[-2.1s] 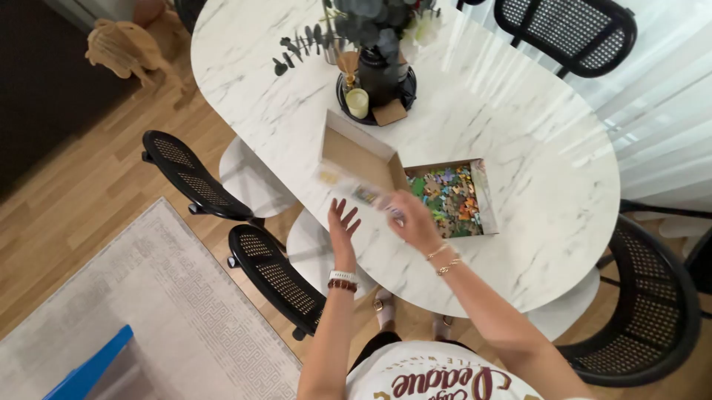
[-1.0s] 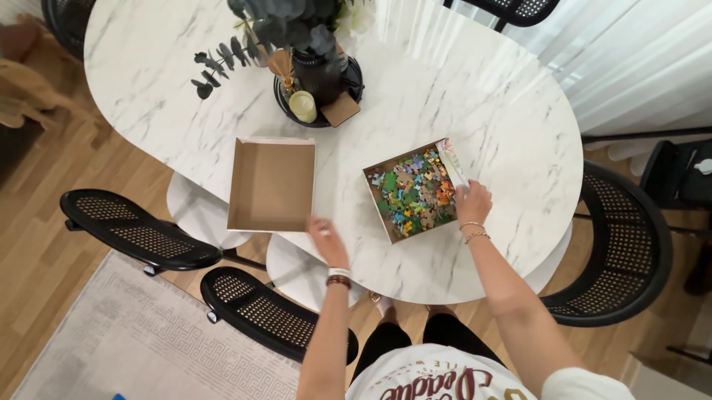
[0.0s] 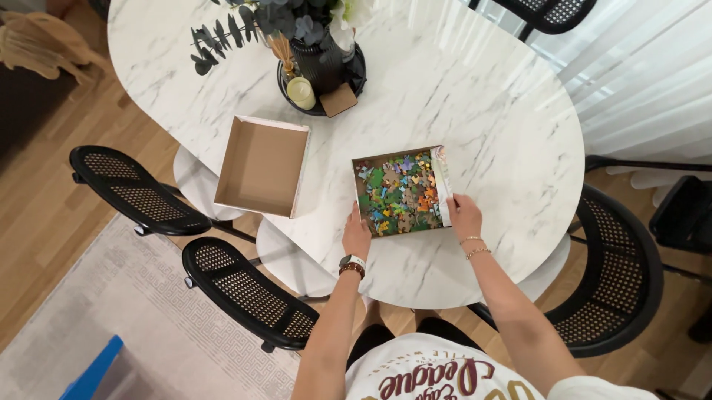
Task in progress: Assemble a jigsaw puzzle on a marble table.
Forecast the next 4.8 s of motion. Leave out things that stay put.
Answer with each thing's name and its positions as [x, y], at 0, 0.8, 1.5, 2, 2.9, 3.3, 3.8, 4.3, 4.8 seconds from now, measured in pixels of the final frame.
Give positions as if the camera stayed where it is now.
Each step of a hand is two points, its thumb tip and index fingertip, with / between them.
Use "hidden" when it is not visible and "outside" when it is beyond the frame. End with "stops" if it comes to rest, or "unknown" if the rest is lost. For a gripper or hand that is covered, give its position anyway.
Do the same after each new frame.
cardboard box of puzzle pieces: [400, 192] [372, 170] stops
green puzzle piece: hidden hidden [352, 166] [429, 192] [461, 202] [461, 202] [461, 202] [459, 203] [446, 211]
green and brown puzzle piece: hidden hidden hidden hidden [411, 218] [440, 212] [444, 218] stops
left hand: [363, 223]/[353, 201] [348, 218]/[333, 198] [348, 216]/[338, 198] [349, 209]/[340, 192] [400, 219]/[406, 212] [410, 222]/[415, 216] [434, 237]/[437, 225] [431, 248]/[441, 232] [442, 251]/[443, 229]
right hand: [447, 198]/[452, 199] [381, 178]/[377, 161] [357, 159]/[359, 156] [443, 194]/[441, 189] [426, 215]/[420, 213] [452, 215]/[447, 212] [467, 212]/[468, 208] [453, 208]/[470, 202] [450, 210]/[445, 204]

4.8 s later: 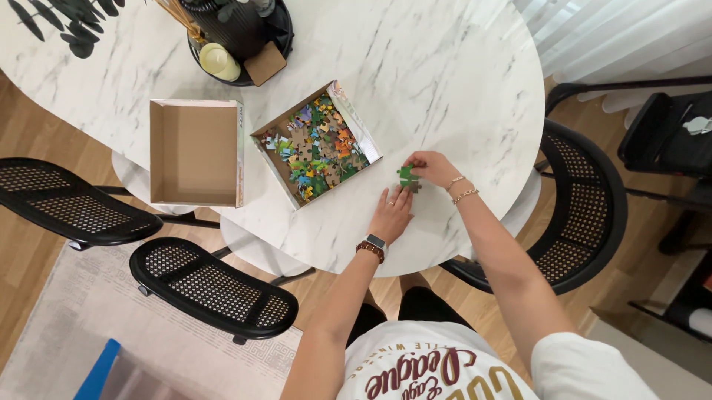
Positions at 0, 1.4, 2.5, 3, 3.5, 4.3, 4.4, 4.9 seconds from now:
green puzzle piece: [407, 173] [411, 164] [412, 164] [435, 145] [409, 169] stops
green and brown puzzle piece: [411, 186] [414, 176] [416, 174] [441, 153] [415, 179] stops
left hand: [412, 217]/[409, 192] [418, 206]/[414, 180] [392, 222]/[388, 202] [362, 218]/[364, 203] [313, 194]/[301, 179] [309, 192]/[303, 185] [304, 190]/[300, 183] [312, 177]/[315, 173]
right hand: [412, 170]/[406, 165] [424, 191]/[416, 173] [406, 202]/[408, 173] [436, 182]/[433, 159] [347, 158]/[341, 142] [296, 149]/[290, 136] [296, 141]/[296, 134] [335, 172]/[329, 171]

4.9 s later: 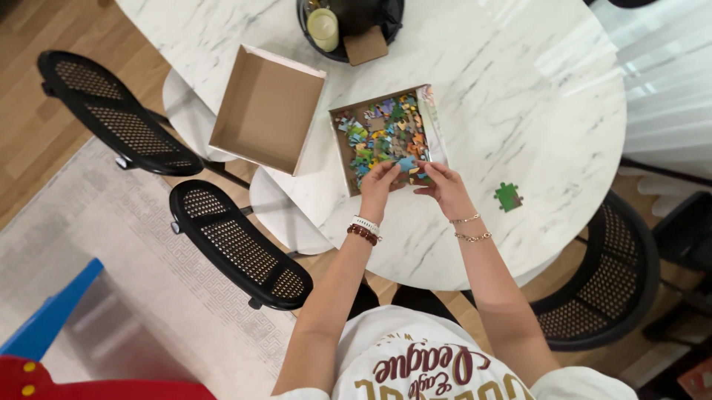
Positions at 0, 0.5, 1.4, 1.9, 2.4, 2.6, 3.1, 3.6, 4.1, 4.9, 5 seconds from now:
light blue puzzle piece: [406, 163] [402, 190] [411, 201] [413, 201] [413, 198] [413, 196] [419, 197] [433, 187] [437, 178] [448, 172] [447, 178]
multicolored puzzle piece: [421, 170] [441, 202] [453, 204] [450, 201] [450, 201] [450, 199] [454, 192] [463, 171] stops
left hand: [396, 166]/[397, 163] [392, 194]/[396, 193] [409, 212]/[411, 210] [409, 211]/[411, 210] [404, 211]/[406, 201] [407, 215]/[412, 202] [409, 215]/[413, 201] [426, 208]/[427, 188] [406, 211]/[406, 192] [359, 174]/[356, 161] [363, 169]/[362, 158]
right hand: [427, 168]/[418, 165] [437, 204]/[439, 194] [443, 218]/[439, 207] [447, 215]/[442, 204] [454, 214]/[456, 202] [450, 217]/[450, 203] [443, 216]/[448, 198] [446, 196]/[459, 177] [430, 206]/[433, 188] [446, 187]/[449, 172] [439, 179]/[441, 165]

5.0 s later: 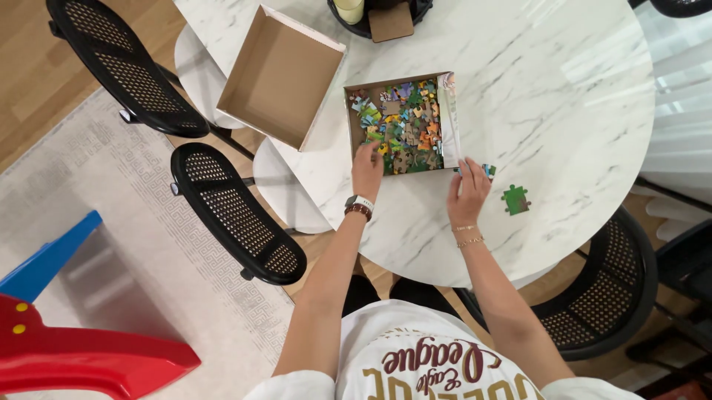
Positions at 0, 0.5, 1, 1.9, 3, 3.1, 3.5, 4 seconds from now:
orange puzzle piece: hidden hidden [419, 143] [402, 166] hidden hidden hidden hidden
left hand: [378, 155]/[378, 143] [410, 152]/[407, 140] [411, 147]/[405, 131] [399, 170]/[396, 171] [423, 162]/[435, 142] [423, 162]/[437, 141] [440, 165]/[440, 141] [445, 159]/[437, 132]
right hand: [457, 176]/[461, 161] [430, 152]/[427, 127] [432, 143]/[432, 131] [441, 151]/[453, 147] [462, 150]/[465, 151] [474, 146]/[475, 154] [484, 143]/[480, 144] [485, 129]/[490, 125]

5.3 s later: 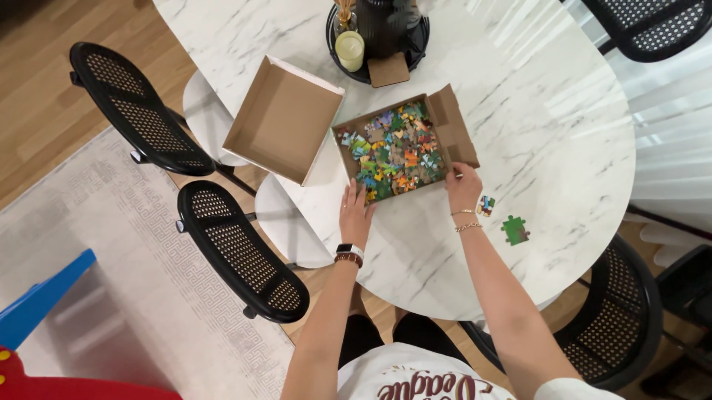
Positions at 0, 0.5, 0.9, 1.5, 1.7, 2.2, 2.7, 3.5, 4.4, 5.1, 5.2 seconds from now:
puzzle box lid with jungle picture: [284, 119] [284, 119] [278, 121] [294, 102] [312, 92] [328, 82] [366, 69] [372, 60] [372, 59] [371, 50] [370, 50]
cardboard box of puzzle pieces: [395, 150] [382, 134] [382, 136] [388, 143] [388, 143] [388, 143] [388, 143] [388, 143] [352, 147] [335, 141] [335, 142]
left hand: [375, 204]/[363, 186] [370, 187]/[360, 173] [310, 177]/[303, 174] [219, 160]/[230, 159] [224, 123]/[235, 122] [301, 146]/[313, 134] [324, 109]/[296, 92] [322, 82]/[306, 68] [316, 59]/[301, 48] [321, 42]/[308, 28] [317, 37]/[303, 20]
right hand: [450, 170]/[451, 165] [447, 155]/[446, 152] [441, 163]/[447, 154] [412, 188]/[411, 178] [413, 193]/[412, 188] [391, 134]/[401, 106] [416, 64]/[399, 26] [441, 21]/[441, 0] [406, 135]/[409, 137] [396, 134]/[402, 137] [400, 134]/[404, 134]

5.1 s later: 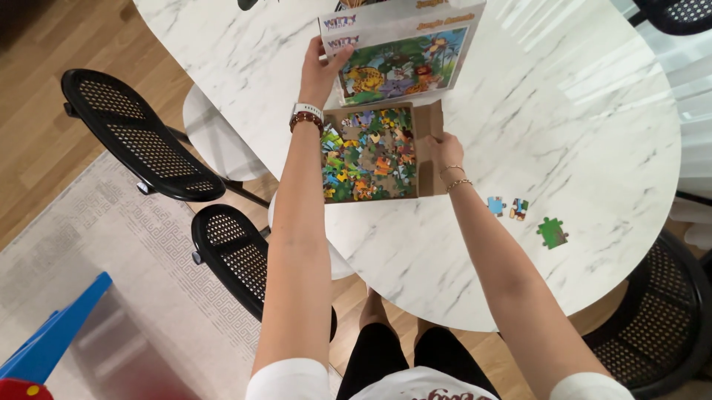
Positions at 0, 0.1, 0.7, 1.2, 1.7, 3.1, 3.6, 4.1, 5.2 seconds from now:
puzzle box lid with jungle picture: [399, 53] [399, 54] [393, 59] [403, 65] [399, 71] [405, 67] stops
red and orange puzzle piece: hidden hidden hidden hidden hidden hidden hidden [425, 162] [506, 222]
left hand: [351, 50]/[335, 37] [346, 45]/[330, 29] [338, 65]/[308, 50] [342, 69]/[331, 53] [333, 53]/[332, 60] [329, 176]/[325, 170] [343, 192]/[325, 180] [374, 240]/[353, 220] [477, 279]/[470, 258]
right hand: [427, 137]/[433, 140] [431, 137]/[435, 137] [439, 126]/[455, 118] [452, 75]/[466, 63] [470, 57]/[464, 66] [454, 173]/[465, 165] [455, 185]/[462, 174] [418, 169]/[431, 164] [526, 242]/[532, 230]

